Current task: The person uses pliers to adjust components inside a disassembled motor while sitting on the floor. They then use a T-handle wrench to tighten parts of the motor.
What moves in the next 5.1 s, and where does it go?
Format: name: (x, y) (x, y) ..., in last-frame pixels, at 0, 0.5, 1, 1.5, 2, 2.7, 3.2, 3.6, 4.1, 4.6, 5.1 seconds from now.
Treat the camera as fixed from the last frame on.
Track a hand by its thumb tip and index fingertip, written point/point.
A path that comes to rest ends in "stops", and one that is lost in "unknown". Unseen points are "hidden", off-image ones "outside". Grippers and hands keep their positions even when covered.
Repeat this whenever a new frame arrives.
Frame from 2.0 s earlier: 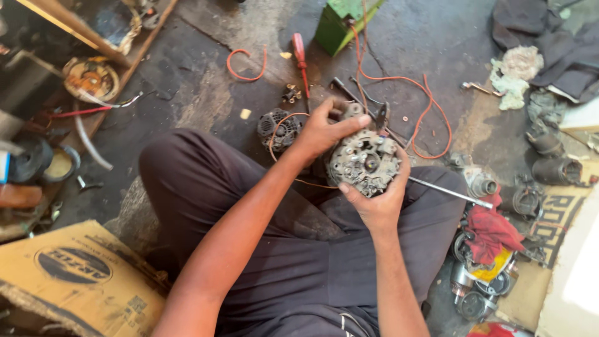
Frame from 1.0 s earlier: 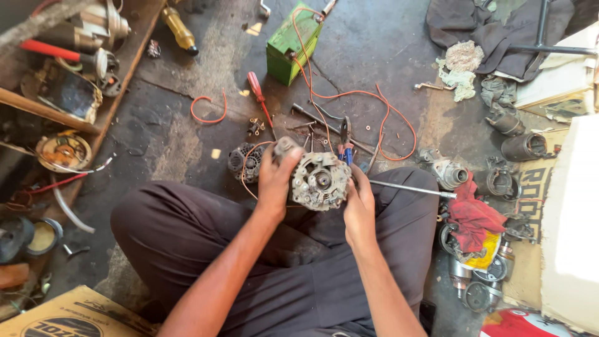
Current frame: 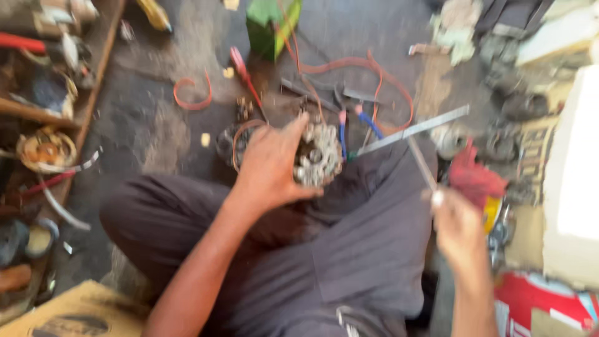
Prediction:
steel T-handle wrench: (418, 157) (416, 225) (387, 217) (386, 215) (406, 224) (384, 214) (406, 224) (385, 216) (385, 214) (414, 229) (391, 215)
right hand: (437, 199)/(427, 198) (427, 245)/(432, 232) (406, 244)/(410, 234) (402, 245)/(407, 236) (415, 245)/(419, 234) (399, 245)/(407, 235) (416, 247)/(417, 234) (400, 248)/(406, 238) (400, 248)/(405, 237) (415, 244)/(417, 233) (404, 247)/(408, 234)

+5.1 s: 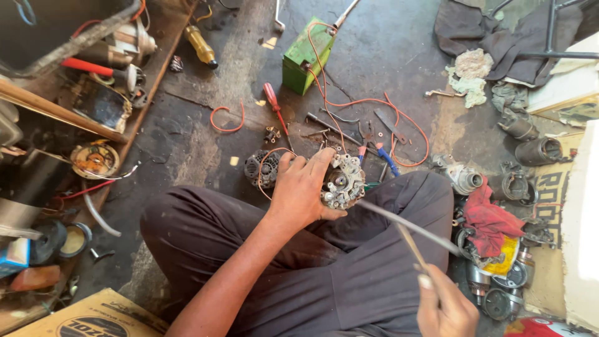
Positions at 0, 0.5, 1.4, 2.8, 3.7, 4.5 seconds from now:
steel T-handle wrench: (412, 245) (397, 234) (402, 235) (413, 243) (425, 249) (403, 240)
right hand: (423, 279)/(428, 266) (418, 268)/(423, 260) (419, 276)/(424, 265) (423, 278)/(426, 267) (431, 276)/(435, 263) (414, 276)/(420, 263)

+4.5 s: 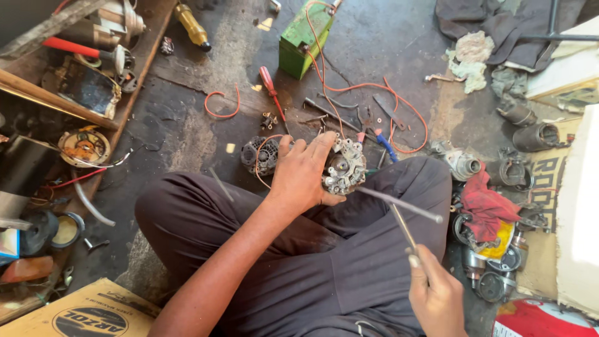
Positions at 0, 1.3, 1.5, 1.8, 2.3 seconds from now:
grey metal alternator motor housing: (342, 167) (331, 167) stops
steel T-handle wrench: (402, 225) (350, 281) stops
left hand: (339, 203)/(332, 134) (283, 121)/(297, 130) (279, 121)/(295, 129) (277, 127)/(302, 132) (288, 117)/(299, 133)
right hand: (413, 260)/(419, 248) (346, 207)/(366, 140) (328, 202)/(344, 132) (328, 201)/(349, 136) (334, 204)/(348, 130)

